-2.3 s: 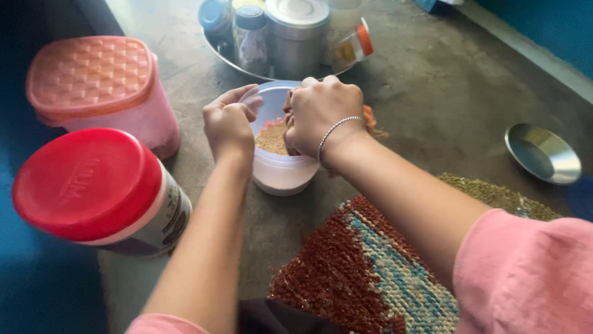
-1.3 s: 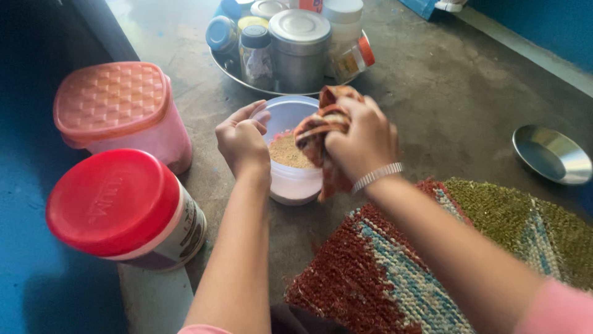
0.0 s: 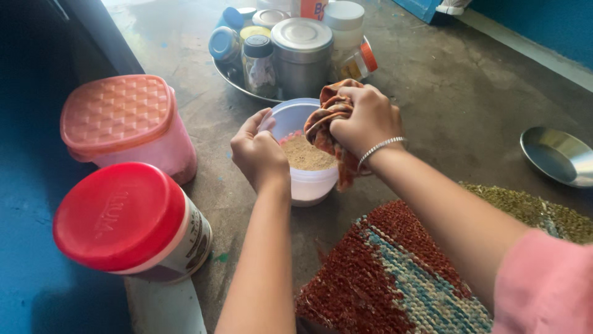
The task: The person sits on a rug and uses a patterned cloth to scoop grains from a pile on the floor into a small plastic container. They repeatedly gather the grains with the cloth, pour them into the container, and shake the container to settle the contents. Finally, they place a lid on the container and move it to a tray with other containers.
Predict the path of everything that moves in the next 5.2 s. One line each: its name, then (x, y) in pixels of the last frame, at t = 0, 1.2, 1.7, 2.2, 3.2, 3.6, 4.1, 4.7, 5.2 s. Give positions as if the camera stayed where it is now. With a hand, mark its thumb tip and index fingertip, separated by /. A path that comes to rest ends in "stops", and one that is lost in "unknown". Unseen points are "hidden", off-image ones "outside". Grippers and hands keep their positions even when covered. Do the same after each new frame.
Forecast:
translucent plastic container: (302, 155) (309, 150) (300, 144) (293, 137) (306, 145) stops
orange patterned cloth: (332, 128) (338, 137) (321, 141) (312, 133) (344, 136) (342, 136) (340, 136) (336, 139) (327, 145)
left hand: (263, 138)/(268, 111) (270, 137)/(277, 108) (270, 122)/(273, 110) (269, 133)/(271, 111) (278, 126)/(280, 106) (278, 123)/(281, 108) (277, 126)/(281, 109) stops
right hand: (338, 120)/(337, 93) (345, 124)/(339, 106) (320, 151)/(327, 118) (309, 154)/(314, 119) (354, 145)/(358, 115) (349, 147)/(354, 114) (348, 146)/(354, 115) (339, 144)/(344, 108) (324, 143)/(340, 125)

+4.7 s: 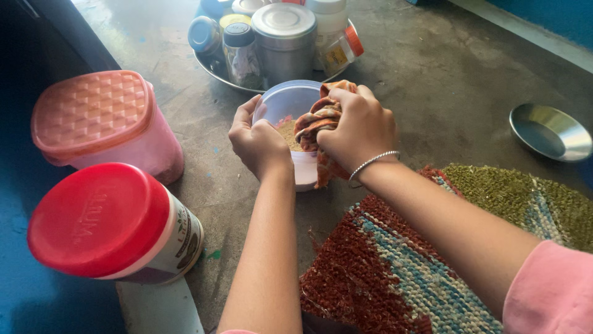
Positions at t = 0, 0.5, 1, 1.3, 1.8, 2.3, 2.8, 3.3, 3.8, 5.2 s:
translucent plastic container: (292, 136) (295, 137) (294, 135) (294, 135) (289, 135) (295, 137) (290, 135) (286, 131) (290, 125) (316, 92)
orange patterned cloth: (321, 125) (313, 132) (314, 131) (311, 137) (322, 122) (318, 127) (326, 118) (332, 122) (335, 118) (375, 107)
left hand: (260, 117)/(263, 99) (259, 119)/(262, 100) (258, 118)/(261, 100) (258, 116)/(262, 100) (258, 113)/(261, 98) (261, 115)/(263, 100) (260, 116)/(261, 100) (261, 124)/(261, 99) (258, 115)/(259, 99) (279, 118)/(257, 98)
right hand: (324, 130)/(326, 94) (309, 130)/(324, 111) (316, 122)/(323, 102) (309, 128)/(327, 119) (324, 126)/(328, 104) (321, 131)/(323, 101) (336, 123)/(336, 96) (335, 141)/(340, 107) (332, 137)/(349, 108) (364, 97)/(364, 102)

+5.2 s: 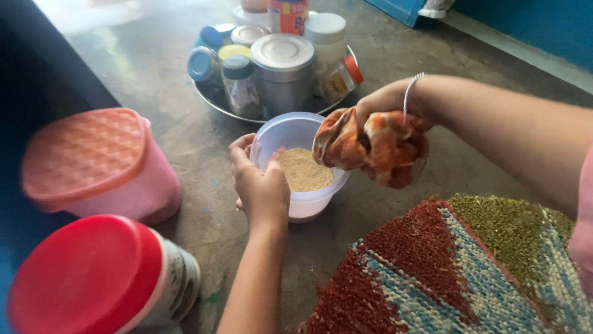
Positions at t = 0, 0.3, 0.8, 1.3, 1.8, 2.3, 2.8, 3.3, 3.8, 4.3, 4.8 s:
translucent plastic container: (299, 167) hidden hidden hidden hidden (301, 183) (460, 174) outside outside outside outside
orange patterned cloth: (371, 144) (364, 174) outside outside (509, 306) stops
round blue plastic lid: outside outside outside outside outside outside outside outside outside outside (550, 214)
left hand: (274, 159)/(252, 139) (311, 154)/(243, 126) (471, 205)/outside unknown
right hand: (359, 134)/(360, 138) (360, 173)/(339, 149) outside/(547, 53) outside (523, 223)/(488, 187) (473, 254)/(463, 207) (502, 253)/(499, 203) outside outside outside outside/(588, 195)

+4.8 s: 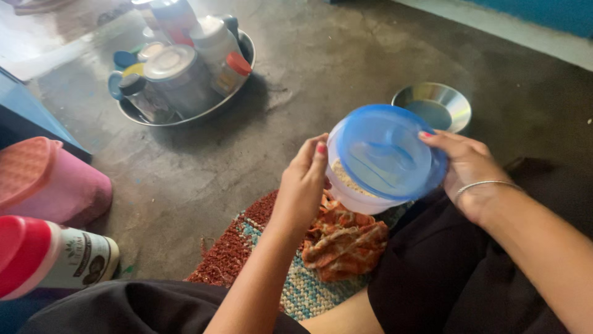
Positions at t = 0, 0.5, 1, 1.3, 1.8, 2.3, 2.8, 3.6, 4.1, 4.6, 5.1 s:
translucent plastic container: (361, 176) (379, 182) (375, 178) (375, 177) (375, 177) (370, 171) (366, 164) (376, 171) (370, 165) (379, 170) (379, 168)
round blue plastic lid: (390, 153) (388, 165) (379, 159) (376, 158) (364, 145) (361, 148) (370, 145) (383, 160) (374, 152) (382, 149) (384, 147)
round steel tray of jars: (183, 76) (183, 76) (183, 76) (183, 76) (183, 76) (183, 76) (183, 76) (183, 75) (197, 94) (223, 133) (228, 150)
left hand: (327, 142)/(330, 137) (353, 160)/(341, 145) (343, 156)/(327, 141) (350, 142)/(325, 92) (373, 136)/(348, 105) (372, 137)/(346, 107) (279, 134)/(243, 99) (225, 134)/(202, 104) (237, 161)/(213, 136) (274, 211)/(248, 183) (283, 238)/(256, 203)
right hand: (427, 135)/(421, 132) (427, 129)/(409, 134) (417, 129)/(405, 129) (406, 119)/(421, 69) (374, 139)/(370, 100) (369, 140)/(377, 98) (399, 127)/(384, 123) (412, 131)/(397, 134) (405, 127)/(388, 125) (415, 133)/(398, 127) (420, 133)/(407, 130)

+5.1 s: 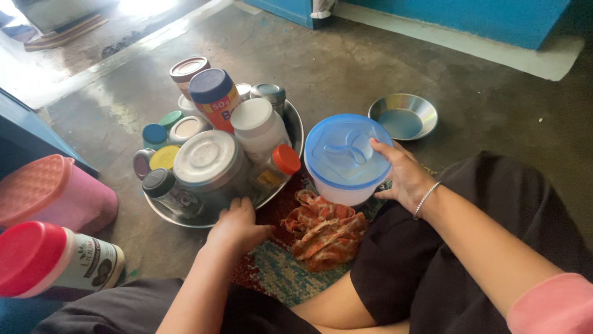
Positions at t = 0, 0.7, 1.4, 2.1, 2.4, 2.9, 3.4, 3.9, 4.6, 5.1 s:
translucent plastic container: (347, 169) (384, 145) (399, 146) (391, 147) (389, 147) (389, 146) (376, 145) (359, 155) (371, 141) (396, 142)
round blue plastic lid: (349, 151) (400, 127) (406, 125) (395, 126) (394, 127) (393, 126) (387, 128) (373, 136) (401, 123) (401, 124)
left hand: (270, 231)/(246, 203) (250, 176)/(241, 164) (251, 189)/(220, 150) (252, 191)/(220, 149) (252, 192)/(220, 151) (252, 194)/(219, 151) (253, 192)/(219, 150) (254, 194)/(218, 149) (234, 180)/(174, 163) (234, 177)/(174, 163)
right hand: (374, 140)/(370, 137) (430, 130)/(420, 133) (437, 127)/(438, 127) (423, 126)/(426, 124) (421, 126)/(426, 124) (416, 126)/(424, 123) (418, 132)/(413, 131) (400, 135)/(390, 139) (428, 132)/(402, 135) (426, 130)/(434, 126)

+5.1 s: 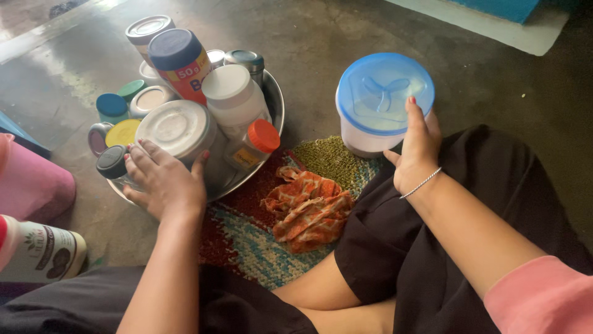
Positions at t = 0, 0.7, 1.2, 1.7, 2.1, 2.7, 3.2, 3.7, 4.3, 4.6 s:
translucent plastic container: (380, 113) (351, 118) (289, 120) (277, 113) (355, 123) (359, 121) (558, 60) outside outside outside
round blue plastic lid: (385, 94) (366, 102) (316, 101) (307, 92) (372, 104) (375, 98) outside outside outside outside
left hand: (207, 155)/(137, 141) (255, 180)/(226, 140) (207, 147)/(211, 136) (210, 134)/(234, 140) (266, 163)/(238, 133) (249, 148)/(233, 135) (575, 18)/outside outside outside/(568, 140) outside/(581, 132)
right hand: (411, 99)/(418, 95) (398, 103)/(384, 103) (347, 102)/(327, 101) (332, 101)/(320, 100) (396, 108)/(390, 116) (404, 101)/(401, 107) outside/(590, 65) outside outside outside

